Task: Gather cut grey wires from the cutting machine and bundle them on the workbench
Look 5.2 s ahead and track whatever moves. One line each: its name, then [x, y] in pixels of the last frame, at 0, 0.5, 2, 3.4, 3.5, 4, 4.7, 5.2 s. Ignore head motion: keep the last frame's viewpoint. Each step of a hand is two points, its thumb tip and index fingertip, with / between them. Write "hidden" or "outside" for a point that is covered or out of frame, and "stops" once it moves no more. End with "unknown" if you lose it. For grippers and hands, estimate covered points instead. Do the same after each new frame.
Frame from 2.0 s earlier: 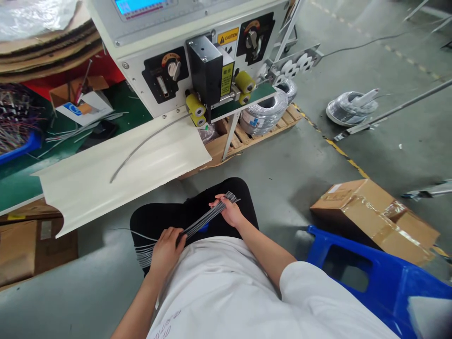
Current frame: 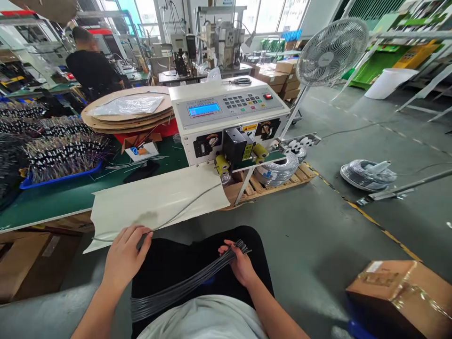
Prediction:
bundle of grey wires: [194, 281] [199, 278] [200, 276] [201, 274] [203, 274] [204, 272] [196, 274] [198, 278]
cut grey wire: [154, 230] [132, 292] [182, 272] hidden hidden hidden hidden hidden
cut grey wire: hidden hidden [160, 192] [148, 278] [147, 279] [147, 279] hidden hidden
left hand: [151, 237]/[149, 235] [178, 300]/[179, 299] [164, 268]/[165, 271] [192, 272]/[193, 271] [196, 279]/[196, 279] [200, 275]/[199, 277] [158, 280]/[155, 280] [181, 257]/[181, 255]

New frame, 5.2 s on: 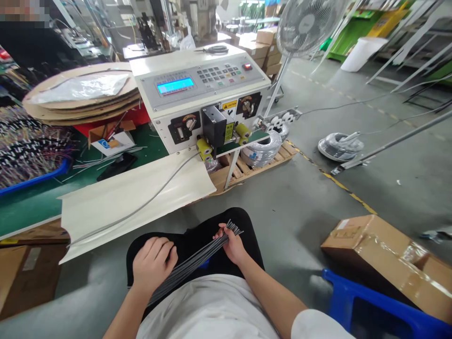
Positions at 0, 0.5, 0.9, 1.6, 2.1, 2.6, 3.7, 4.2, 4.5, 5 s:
cut grey wire: [141, 207] [147, 221] [142, 273] [147, 274] hidden hidden hidden hidden hidden hidden
cut grey wire: hidden hidden hidden [145, 183] [145, 183] [145, 183] [147, 250] [128, 272] hidden hidden
left hand: [171, 248]/[172, 245] [159, 221]/[156, 214] [191, 265]/[191, 266] [192, 265]/[192, 266] unknown

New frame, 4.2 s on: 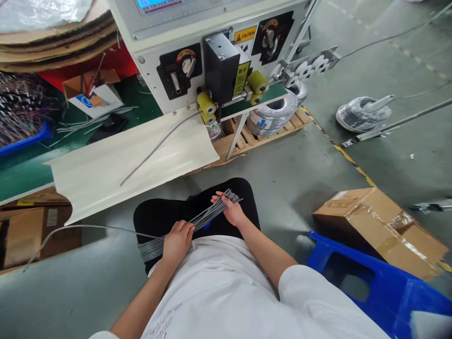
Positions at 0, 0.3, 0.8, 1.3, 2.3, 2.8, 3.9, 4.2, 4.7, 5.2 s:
bundle of grey wires: [198, 223] [197, 224] [188, 230] [191, 229] [195, 223] [197, 222] [191, 228] [192, 227] [192, 228] [195, 225]
cut grey wire: [158, 145] [158, 145] [158, 145] [158, 145] [155, 229] [148, 237] hidden hidden hidden hidden
cut grey wire: hidden hidden hidden hidden hidden [160, 132] [160, 132] [141, 179] [147, 190] [137, 240]
left hand: [192, 228]/[193, 227] [182, 230]/[181, 225] [150, 247]/[156, 241] [171, 227]/[174, 223] [178, 219]/[178, 219] [191, 228]/[192, 229] unknown

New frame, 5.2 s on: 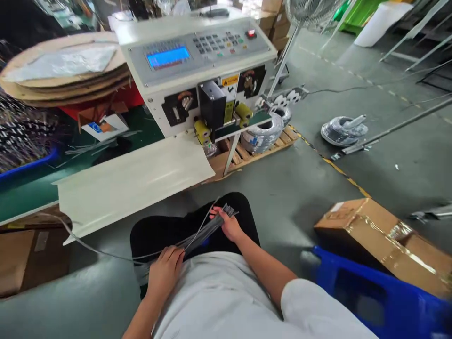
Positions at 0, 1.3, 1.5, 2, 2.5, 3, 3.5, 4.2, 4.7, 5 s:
cut grey wire: [134, 260] [128, 267] [113, 268] hidden hidden hidden hidden hidden hidden hidden
cut grey wire: hidden [134, 190] [134, 190] [134, 190] [150, 199] hidden hidden hidden hidden hidden
cut grey wire: hidden hidden hidden hidden hidden [137, 177] [137, 177] [137, 177] [137, 177] [136, 188]
left hand: [181, 254]/[183, 250] [180, 256]/[181, 249] [156, 252]/[153, 246] [154, 242]/[155, 235] [163, 203]/[164, 197] [209, 232]/[206, 234] [204, 215]/[210, 203] [180, 169]/[170, 149] [180, 164]/[171, 149] [174, 164]/[168, 155]

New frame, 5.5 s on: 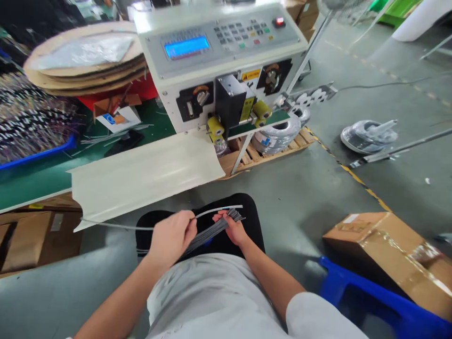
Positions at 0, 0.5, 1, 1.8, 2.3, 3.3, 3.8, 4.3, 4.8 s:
bundle of grey wires: [200, 239] [209, 237] [189, 244] [193, 242] [193, 242] [199, 240] [195, 241] stops
cut grey wire: [159, 228] [159, 241] [134, 252] hidden hidden hidden hidden hidden hidden
cut grey wire: hidden [147, 173] [147, 173] [147, 173] [147, 182] [140, 253] [126, 265] hidden hidden
left hand: [191, 217]/[191, 217] [207, 234]/[206, 236] [139, 246]/[136, 248] [180, 171]/[173, 152] [171, 178]/[166, 165] [190, 245]/[190, 246] [166, 257]/[163, 252] unknown

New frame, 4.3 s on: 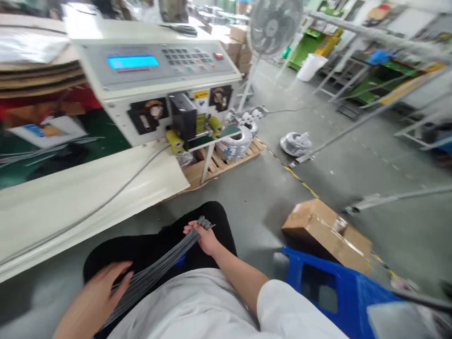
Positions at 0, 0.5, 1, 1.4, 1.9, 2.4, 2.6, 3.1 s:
cut grey wire: [95, 210] [95, 210] [105, 224] [103, 290] [101, 294] outside hidden hidden

